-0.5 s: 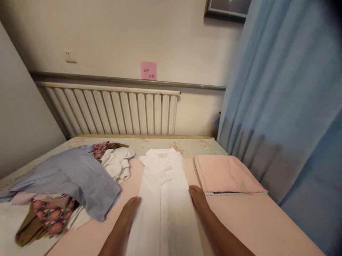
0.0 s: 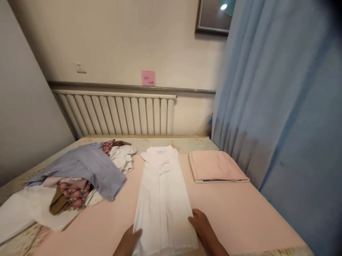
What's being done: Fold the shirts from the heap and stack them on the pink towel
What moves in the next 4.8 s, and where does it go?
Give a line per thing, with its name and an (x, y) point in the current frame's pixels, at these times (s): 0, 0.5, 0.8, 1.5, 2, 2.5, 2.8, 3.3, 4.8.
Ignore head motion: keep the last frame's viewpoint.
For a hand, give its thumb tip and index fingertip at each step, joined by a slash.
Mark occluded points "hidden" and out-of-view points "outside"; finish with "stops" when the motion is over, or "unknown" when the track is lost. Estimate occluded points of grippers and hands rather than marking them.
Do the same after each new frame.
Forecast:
left hand: (144, 226)/(144, 224) (137, 239)/(136, 232) (158, 223)/(157, 208) (159, 226)/(160, 212) stops
right hand: (190, 218)/(188, 217) (204, 223)/(199, 214) (184, 220)/(180, 206) (181, 224)/(179, 210) (181, 224)/(179, 210) (181, 223)/(179, 210) (181, 223)/(179, 210) (181, 224)/(179, 210) (181, 223)/(179, 207)

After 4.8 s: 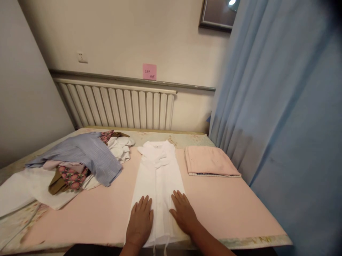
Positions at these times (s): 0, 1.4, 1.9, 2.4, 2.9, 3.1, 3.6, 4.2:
white button-up shirt: (160, 186) (160, 186) (160, 186) (160, 186) (160, 186) (160, 186) (160, 190) (159, 194)
left hand: (151, 210)/(152, 200) (147, 193)/(150, 196) (141, 188)/(146, 186) (139, 189)/(141, 182) (137, 186)/(139, 183) (136, 187)/(140, 183) (136, 199)/(144, 189) (135, 189)/(140, 184)

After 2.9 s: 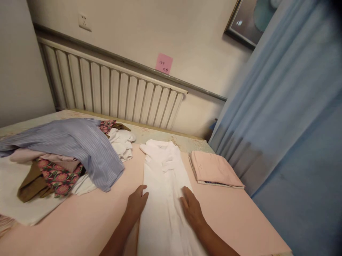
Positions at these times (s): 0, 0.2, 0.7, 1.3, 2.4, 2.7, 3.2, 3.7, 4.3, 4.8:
white button-up shirt: (164, 196) (164, 196) (168, 197) (170, 202) (170, 196) (171, 196) (165, 195) (166, 196) (169, 195) (167, 192)
left hand: (146, 192)/(147, 188) (146, 193)/(148, 188) (147, 209)/(154, 196) (146, 196)/(151, 190) (151, 205)/(158, 193) (152, 205)/(158, 193) (152, 206)/(158, 194) (154, 205)/(158, 194) stops
right hand: (183, 198)/(184, 188) (200, 201)/(199, 194) (204, 224)/(196, 212) (217, 234)/(211, 221) (180, 169)/(179, 165) (178, 160)/(177, 157) (152, 160)/(152, 158) (156, 161)/(157, 159) (166, 159)/(167, 160) (160, 151)/(160, 152)

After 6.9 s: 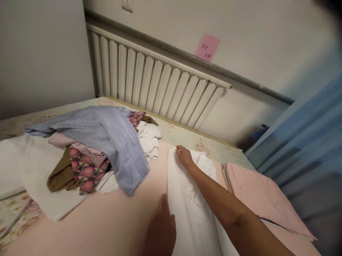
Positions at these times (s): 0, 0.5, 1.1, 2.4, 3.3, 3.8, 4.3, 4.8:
white button-up shirt: (194, 209) (195, 211) (194, 212) (194, 219) stops
left hand: (168, 216)/(163, 196) (168, 214)/(164, 194) (168, 212)/(165, 194) (187, 239)/(184, 218) (197, 253)/(194, 228) stops
right hand: (177, 151)/(174, 148) (170, 171)/(171, 162) (210, 171)/(206, 168) outside/(231, 239) outside/(232, 246) stops

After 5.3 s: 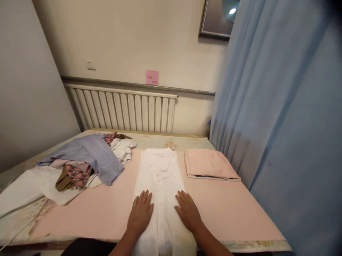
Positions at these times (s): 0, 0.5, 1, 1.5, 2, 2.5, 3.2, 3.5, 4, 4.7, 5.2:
white button-up shirt: (162, 193) (162, 193) (162, 193) (162, 193) (162, 193) (161, 203) (162, 204) (161, 204) (161, 202) (161, 209) (161, 190)
left hand: (151, 204)/(152, 194) (151, 204)/(152, 194) (151, 204)/(152, 194) (153, 220)/(155, 206) (130, 247)/(127, 246) (137, 250)/(137, 247) outside/(136, 253) outside/(137, 252) (124, 244)/(142, 228) outside/(143, 245) unknown

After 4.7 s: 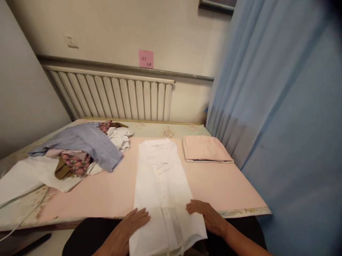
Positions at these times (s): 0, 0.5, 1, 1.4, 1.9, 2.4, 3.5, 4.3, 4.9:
white button-up shirt: (162, 190) (161, 173) (161, 175) (161, 177) (161, 174) stops
right hand: (194, 215)/(188, 215) (183, 176)/(185, 183) (186, 185)/(188, 188) (190, 185)/(187, 182) (168, 193)/(166, 181) (176, 189)/(174, 178) (170, 197)/(167, 186) (168, 193)/(166, 183) (166, 197)/(165, 184)

